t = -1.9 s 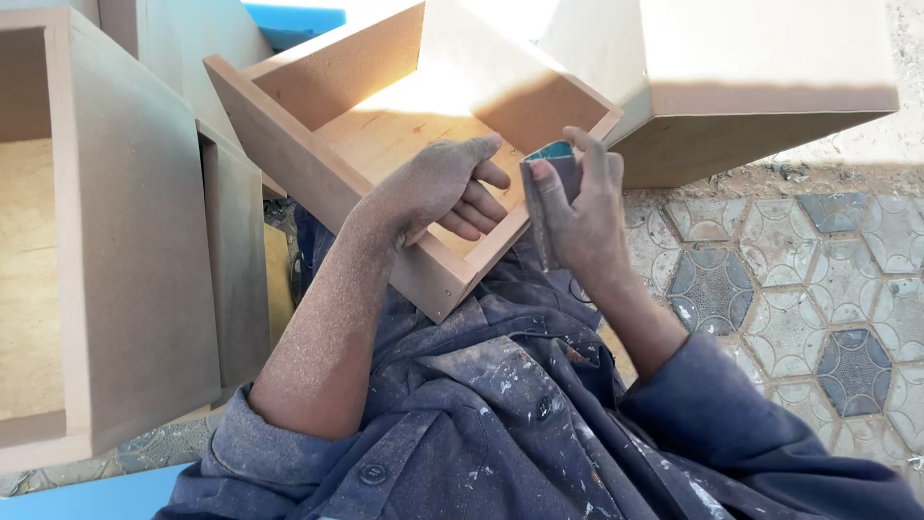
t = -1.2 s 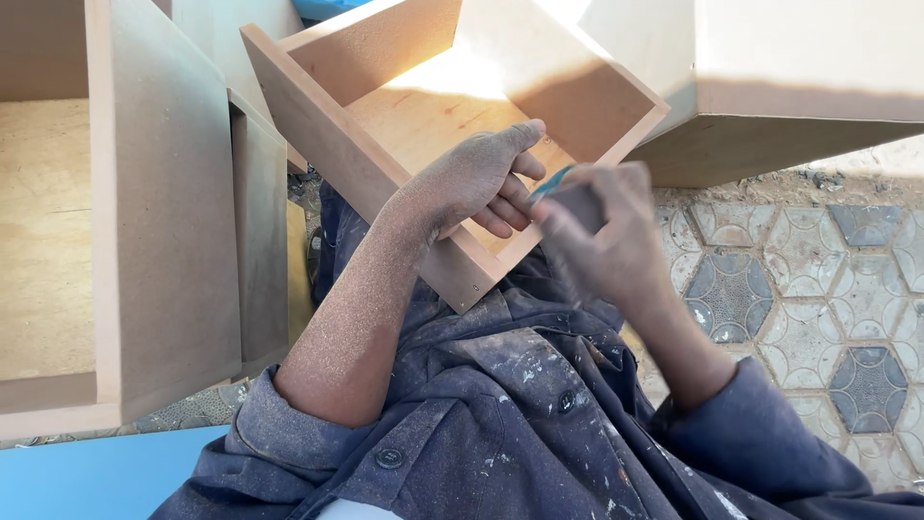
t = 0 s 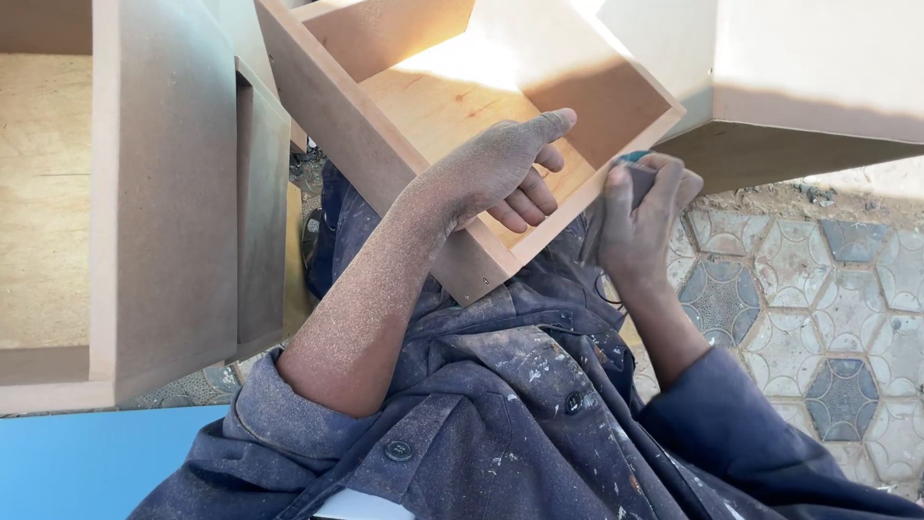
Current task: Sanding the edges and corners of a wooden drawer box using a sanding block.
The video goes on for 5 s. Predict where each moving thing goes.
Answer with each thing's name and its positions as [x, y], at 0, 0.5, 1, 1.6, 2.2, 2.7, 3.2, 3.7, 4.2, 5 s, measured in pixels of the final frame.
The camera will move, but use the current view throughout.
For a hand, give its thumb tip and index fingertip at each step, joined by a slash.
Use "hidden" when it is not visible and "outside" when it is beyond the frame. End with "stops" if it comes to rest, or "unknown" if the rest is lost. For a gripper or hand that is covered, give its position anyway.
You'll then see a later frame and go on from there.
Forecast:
gray and teal sandpaper block: [618, 195] [628, 173] [586, 201] [531, 238] [547, 244] [519, 225] [492, 205] [595, 177] [614, 194] [560, 250]
left hand: [573, 121]/[551, 166] [550, 98]/[544, 110] [499, 68]/[502, 105] [456, 97]/[443, 171] [447, 96]/[444, 168] [448, 107]/[438, 170] [440, 109]/[439, 173] [444, 110]/[429, 175] [451, 121]/[437, 179] [472, 144]/[439, 176]
right hand: [610, 171]/[634, 166] [612, 136]/[644, 129] [507, 157]/[554, 187] [484, 191]/[506, 195] [513, 196]/[533, 208] [482, 188]/[509, 196] [470, 173]/[509, 152] [571, 151]/[600, 128] [594, 179]/[616, 150] [528, 259]/[556, 208]

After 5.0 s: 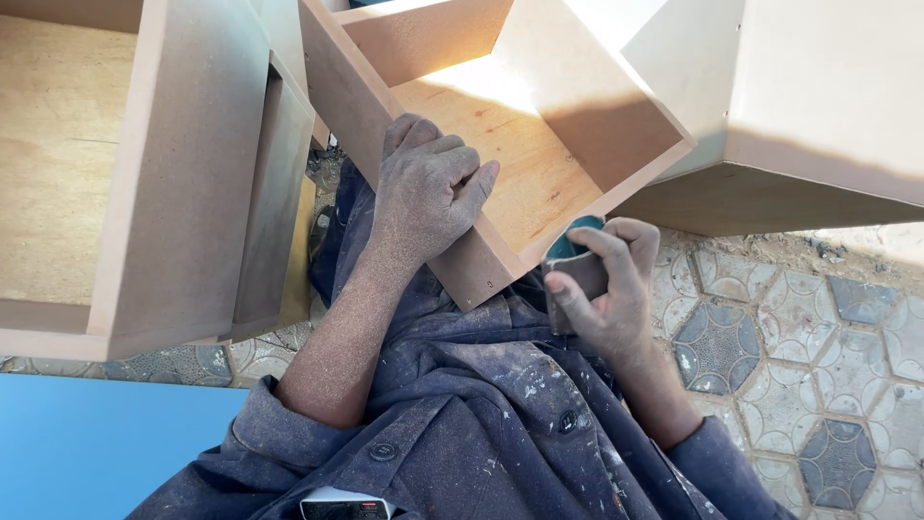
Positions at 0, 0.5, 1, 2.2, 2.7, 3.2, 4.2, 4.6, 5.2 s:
gray and teal sandpaper block: [575, 272] [571, 266] [556, 267] [564, 207] [569, 203] [528, 237] [553, 252] [576, 183] [532, 221]
left hand: [498, 163]/[464, 191] [511, 174]/[478, 203] [516, 184]/[504, 206] [467, 190]/[481, 132] [475, 201]/[479, 128] [476, 201]/[477, 134] [487, 194]/[483, 206] stops
right hand: [543, 277]/[573, 230] [544, 269]/[568, 225] [532, 261]/[553, 222] [537, 200]/[551, 184] [547, 194]/[563, 187] [507, 210]/[511, 221] [504, 228]/[524, 251] [558, 155]/[554, 168] [521, 189]/[521, 164]

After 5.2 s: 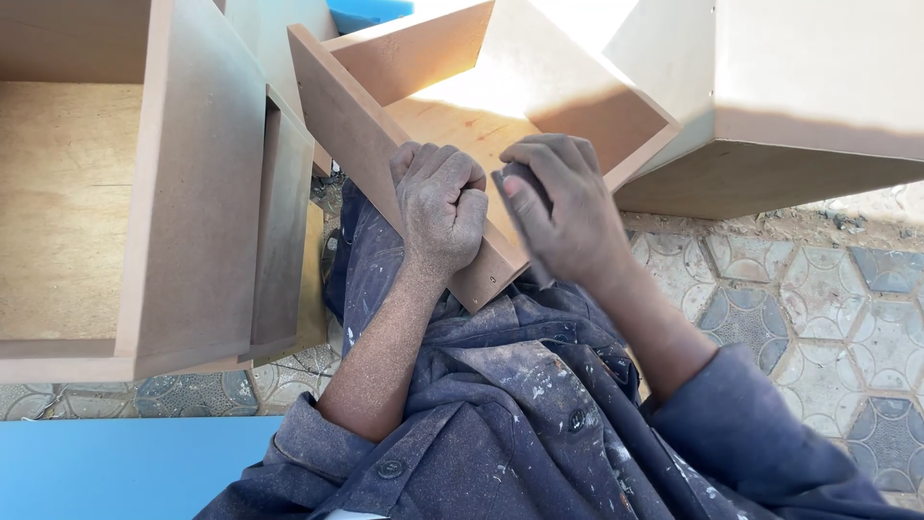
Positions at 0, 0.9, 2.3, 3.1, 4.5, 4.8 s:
shallow wooden drawer box: [474, 133] [486, 129] [511, 117] [511, 139] [443, 143] [430, 151]
gray and teal sandpaper block: [523, 214] [641, 151] [649, 192] [653, 247] [701, 177] [608, 174]
left hand: [476, 184]/[474, 200] [471, 181]/[481, 196] [480, 195]/[486, 219] [518, 224]/[490, 246] [549, 210]/[519, 201] [560, 213]/[535, 207]
right hand: [508, 182]/[507, 159] [636, 114]/[676, 94] [609, 181]/[663, 146] [630, 266]/[672, 167] [675, 168]/[752, 127] [565, 186]/[628, 149]

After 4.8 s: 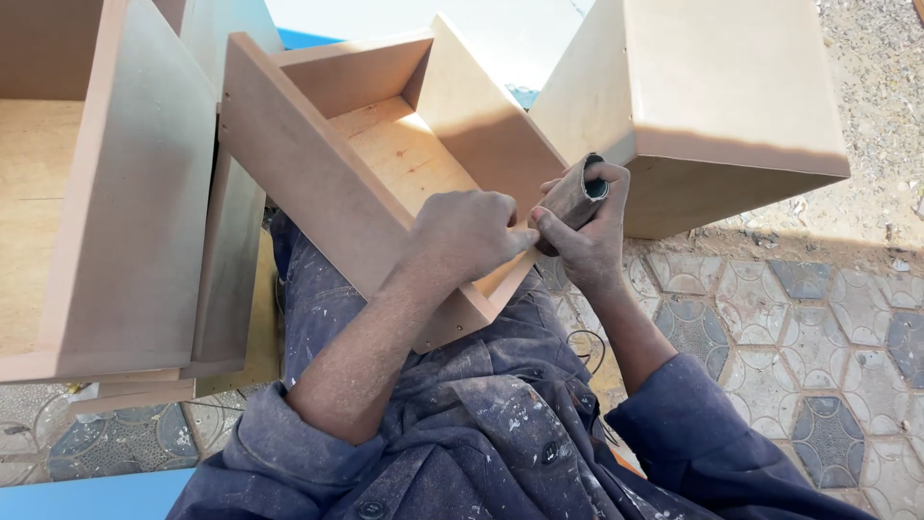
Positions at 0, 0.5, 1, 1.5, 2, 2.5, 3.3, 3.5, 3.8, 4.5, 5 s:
gray and teal sandpaper block: [572, 202] [594, 224] [556, 308] [558, 291] [565, 261] [562, 274] [567, 256] [542, 317] [538, 316] [560, 234] [553, 222]
left hand: [526, 238]/[502, 232] [498, 225]/[479, 247] [512, 246]/[502, 258] [508, 256]/[499, 268] [517, 241]/[509, 257] [512, 260]/[495, 269] [529, 238]/[497, 260] [533, 242]/[496, 263] [535, 239]/[496, 266] [543, 230]/[500, 257] [540, 231]/[497, 256]
right hand: [531, 212]/[590, 179] [563, 237]/[603, 195] [554, 333]/[528, 297] [555, 310]/[537, 285] [563, 277]/[548, 254] [562, 286]/[539, 266] [565, 269]/[548, 255] [533, 305]/[520, 292] [524, 323]/[509, 305] [575, 241]/[552, 241] [555, 251]/[544, 202]

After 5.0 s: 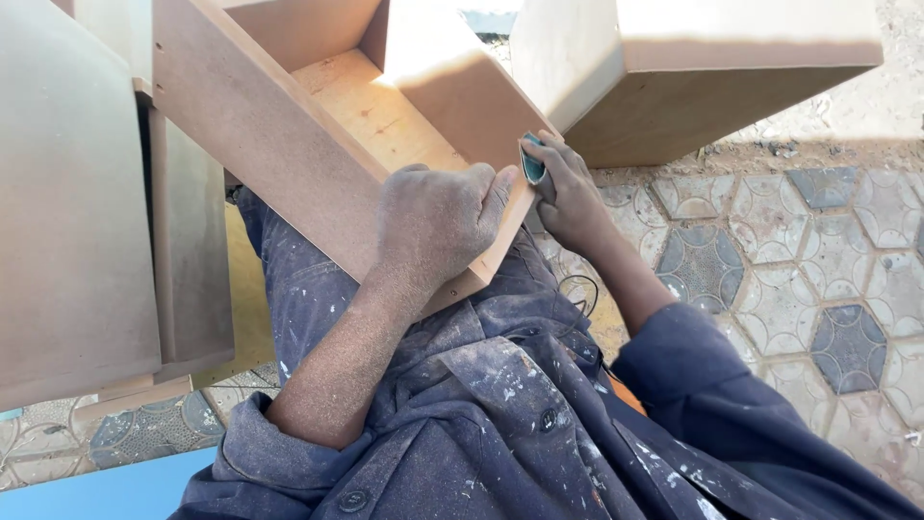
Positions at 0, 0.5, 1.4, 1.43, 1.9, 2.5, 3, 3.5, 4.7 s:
gray and teal sandpaper block: [537, 165] [547, 184] [511, 235] [509, 236] [537, 218] [555, 184] [566, 169] [528, 195] [487, 271]
left hand: [512, 179]/[471, 211] [510, 182]/[475, 210] [471, 251]/[448, 257] [471, 253]/[449, 258] [475, 262]/[451, 262] [480, 262]/[456, 262] [480, 263]/[457, 263] [490, 171]/[459, 165] [474, 185]/[477, 151]
right hand: [543, 196]/[524, 144] [550, 216]/[536, 155] [515, 246]/[494, 208] [517, 245]/[496, 207] [536, 223]/[520, 202] [560, 190]/[541, 174] [569, 168]/[559, 161] [524, 195]/[520, 198] [496, 276]/[460, 258]

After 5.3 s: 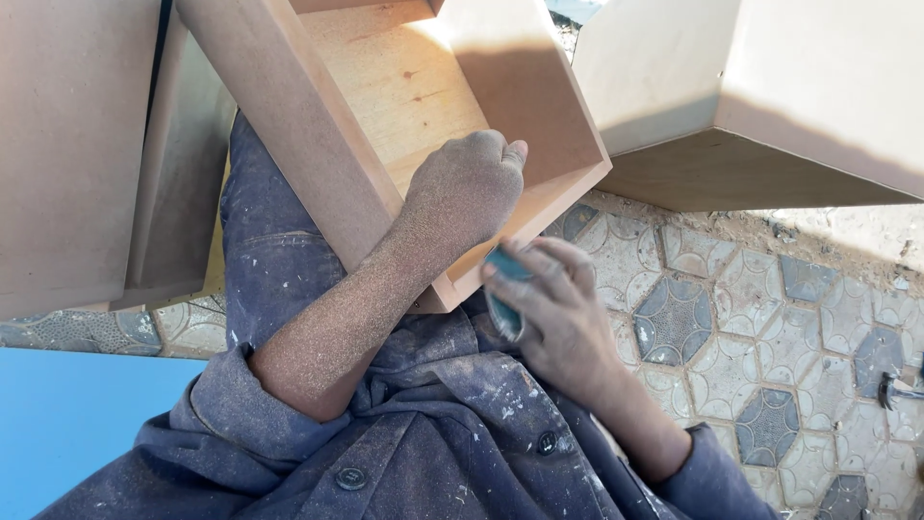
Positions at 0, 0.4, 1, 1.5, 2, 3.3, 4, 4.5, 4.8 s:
gray and teal sandpaper block: [507, 292] [564, 228] [526, 281] [545, 242] [492, 319] [531, 263] [562, 235] [513, 289] [582, 231]
left hand: [509, 154]/[506, 169] [505, 169]/[509, 144] [505, 181]/[519, 152] [504, 176]/[518, 146] [511, 218]/[530, 153] [532, 151]/[518, 189] [541, 139]/[498, 136] [538, 155]/[510, 202] [544, 155]/[516, 209]
right hand: [524, 295]/[491, 262] [559, 237]/[544, 211] [516, 286]/[516, 244] [539, 262]/[532, 219] [488, 352]/[458, 313] [519, 269]/[522, 231] [546, 270]/[555, 207] [496, 296]/[494, 261] [561, 249]/[585, 194]

